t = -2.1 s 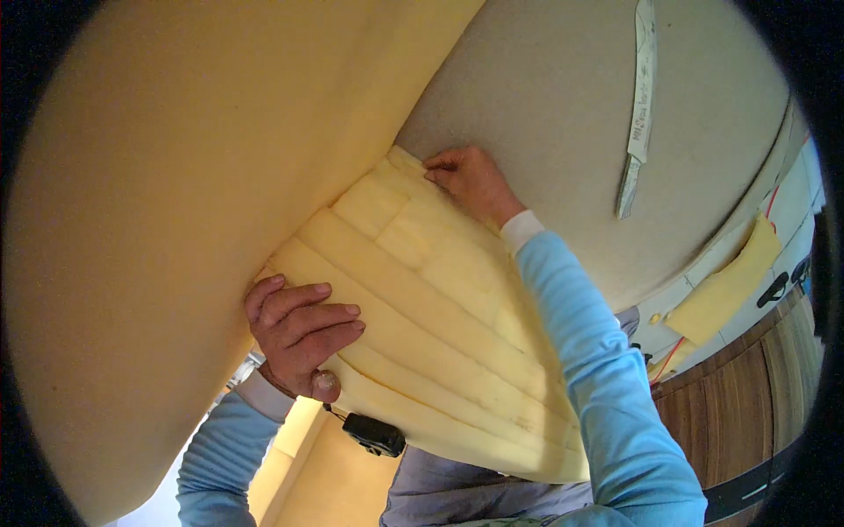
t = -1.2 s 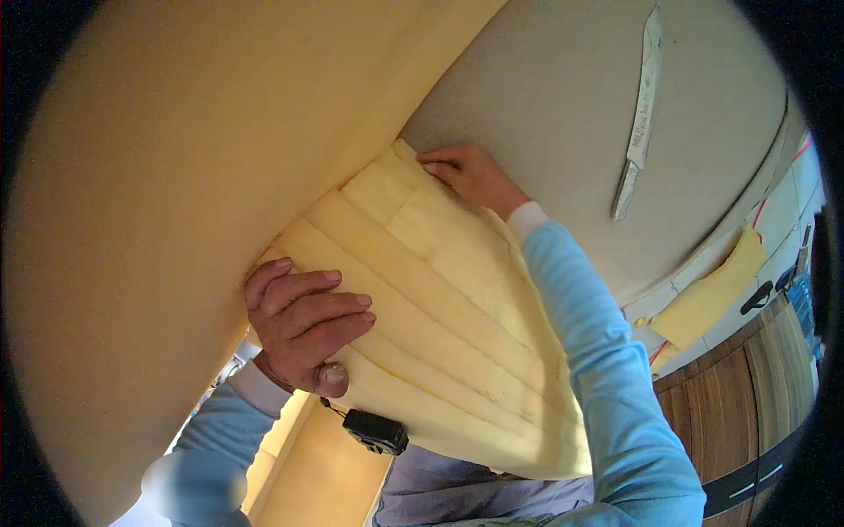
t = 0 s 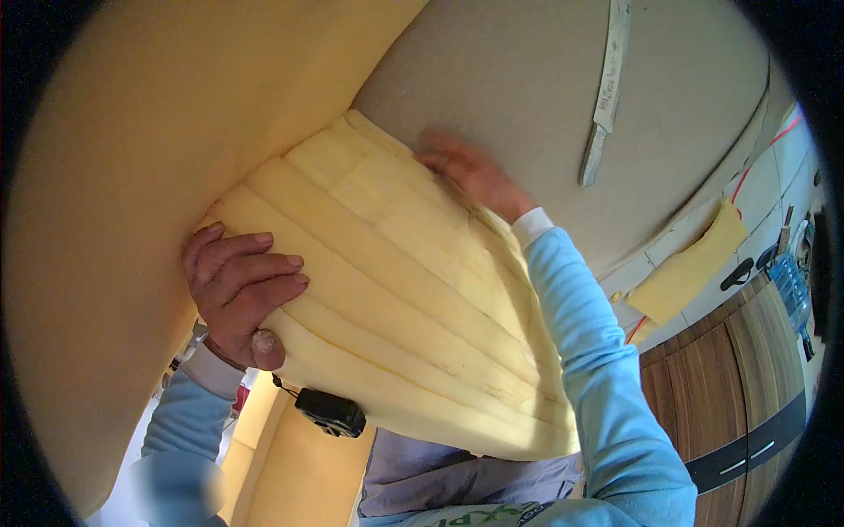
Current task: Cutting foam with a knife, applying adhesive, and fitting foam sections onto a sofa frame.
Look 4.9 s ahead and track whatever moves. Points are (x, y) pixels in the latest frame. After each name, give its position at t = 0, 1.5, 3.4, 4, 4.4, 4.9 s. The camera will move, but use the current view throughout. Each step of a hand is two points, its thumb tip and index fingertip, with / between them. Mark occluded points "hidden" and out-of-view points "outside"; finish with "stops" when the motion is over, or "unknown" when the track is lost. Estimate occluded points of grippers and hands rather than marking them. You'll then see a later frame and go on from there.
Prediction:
left hand: (280, 333)/(293, 284) (237, 314)/(257, 257) (316, 181)/(305, 158) (539, 291)/(545, 266) (547, 291)/(551, 267) (561, 310)/(554, 268)
right hand: (437, 166)/(426, 142) (515, 251)/(514, 245) (571, 280)/(566, 274) (552, 278)/(542, 278) (556, 270)/(548, 266) (586, 265)/(587, 253)

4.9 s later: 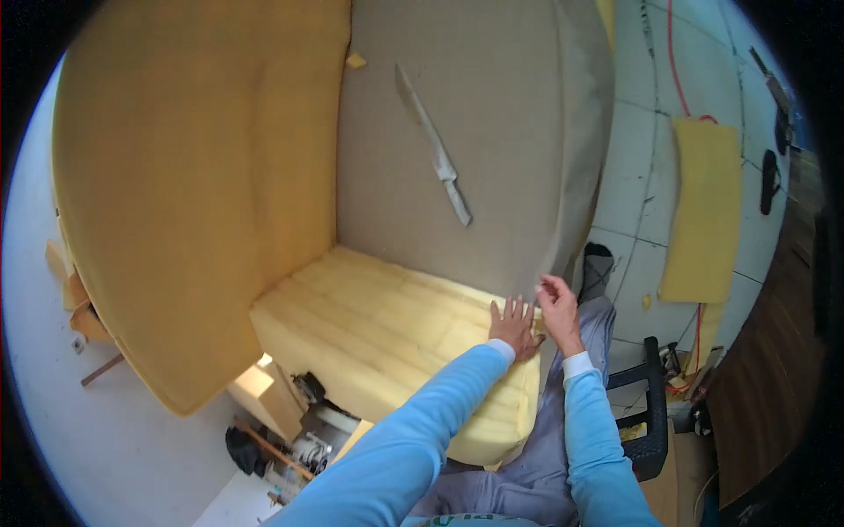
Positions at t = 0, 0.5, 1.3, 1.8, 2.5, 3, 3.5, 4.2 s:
plastic bottle of amber glue with red cap: (638, 485) (638, 485) (660, 491) (623, 394) (553, 330) (570, 319) (560, 312) (545, 312)
left hand: (545, 336)/(531, 302) (467, 345)/(467, 314) (527, 305)/(531, 286) (520, 297)/(526, 291) (523, 292)/(526, 288) stops
right hand: (538, 286)/(543, 275) (625, 470)/(634, 467) (634, 511)/(641, 511) (588, 392)/(613, 359) (532, 331)/(544, 317) (548, 321)/(544, 313) (548, 314)/(543, 306) (545, 316)/(542, 305)

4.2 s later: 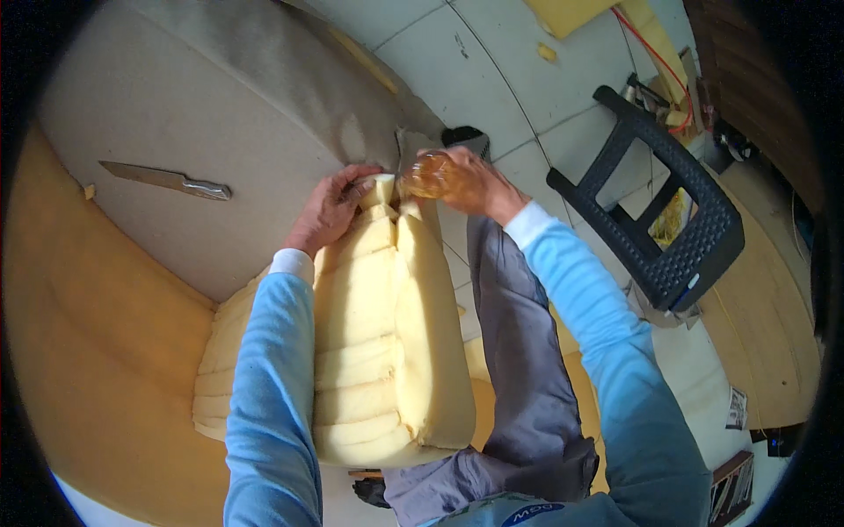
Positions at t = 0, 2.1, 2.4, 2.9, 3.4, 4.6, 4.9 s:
plastic bottle of amber glue with red cap: (431, 175) (589, 149) (562, 124) (461, 157) (442, 176) (447, 199) (456, 186)
right hand: (439, 179)/(423, 171) (533, 123)/(525, 103) (532, 123)/(527, 109) (445, 177)/(435, 163) (441, 175)/(425, 167) (428, 202)/(432, 180) (415, 194)/(418, 177)

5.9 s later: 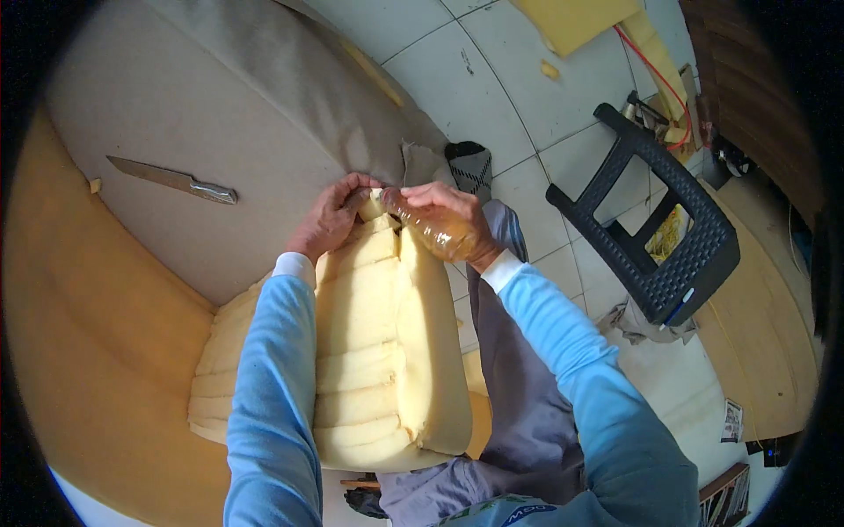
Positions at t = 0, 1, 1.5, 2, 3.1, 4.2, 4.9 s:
plastic bottle of amber glue with red cap: (431, 227) (457, 195) (435, 211) (433, 205) (528, 198) (512, 179) (526, 177)
left hand: (365, 186)/(376, 185) (361, 189)/(373, 184) (365, 187)/(377, 178) (366, 189)/(376, 179) (403, 214)/(393, 188) (397, 220)/(397, 223) (385, 194)/(393, 167)
right hand: (416, 210)/(420, 191) (418, 202)/(420, 186) (415, 212)/(416, 189) (409, 198)/(406, 185) (502, 189)/(504, 184) (480, 176)/(483, 166) (495, 171)/(495, 164)

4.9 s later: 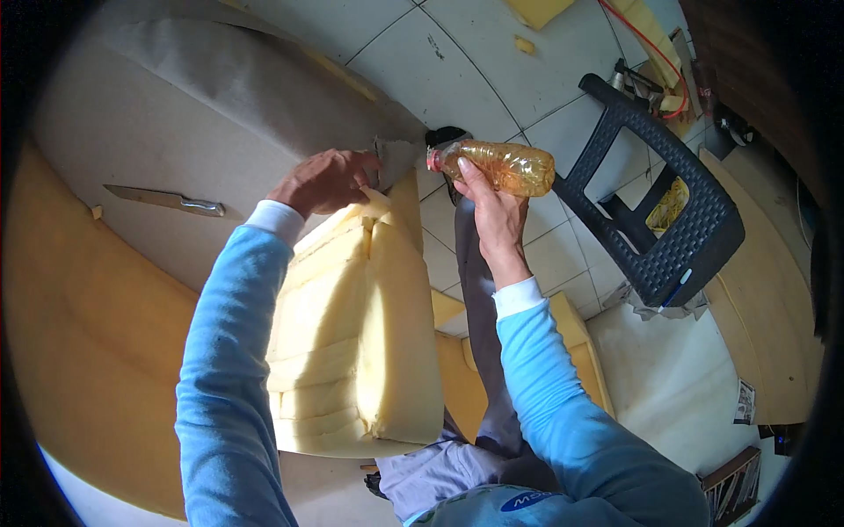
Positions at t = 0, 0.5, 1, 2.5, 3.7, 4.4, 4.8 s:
plastic bottle of amber glue with red cap: (497, 166) (499, 161) (498, 157) (576, 202) (695, 309) stops
left hand: (366, 193)/(373, 165) (359, 180)/(355, 165) (360, 232)/(345, 205) (322, 385)/(313, 358) (279, 382)/(235, 387) (288, 386)/(244, 373) (285, 380)/(240, 374)
right hand: (470, 161)/(472, 153) (472, 155)/(476, 147) (471, 153)/(475, 143) (559, 196)/(549, 192) (633, 232)/(653, 197) (353, 294)/(374, 270) (433, 308)/(433, 277)

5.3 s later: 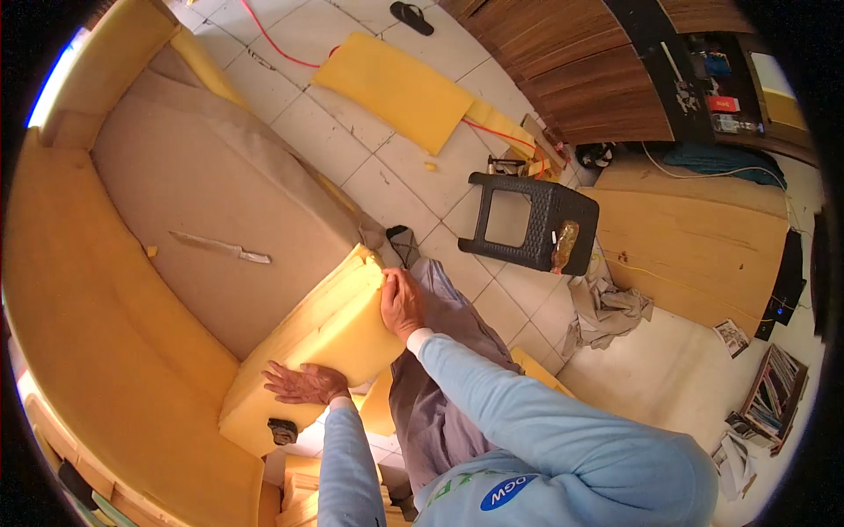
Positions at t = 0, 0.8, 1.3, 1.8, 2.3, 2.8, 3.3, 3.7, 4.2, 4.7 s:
left hand: (300, 358)/(266, 362) (317, 350)/(280, 351) (333, 340)/(291, 338) (319, 349)/(282, 351) (297, 364)/(267, 391) (187, 476)/(159, 495) (137, 459)/(115, 472) (138, 457)/(115, 475) (140, 459)/(116, 470) (136, 464)/(115, 477)
right hand: (390, 276)/(387, 271) (399, 264)/(394, 264) (403, 262)/(400, 256) (404, 256)/(397, 256) (405, 255)/(397, 255) (415, 253)/(410, 253) (406, 240)/(411, 242) (292, 343)/(310, 318) (276, 347)/(286, 332) (353, 285)/(366, 260)

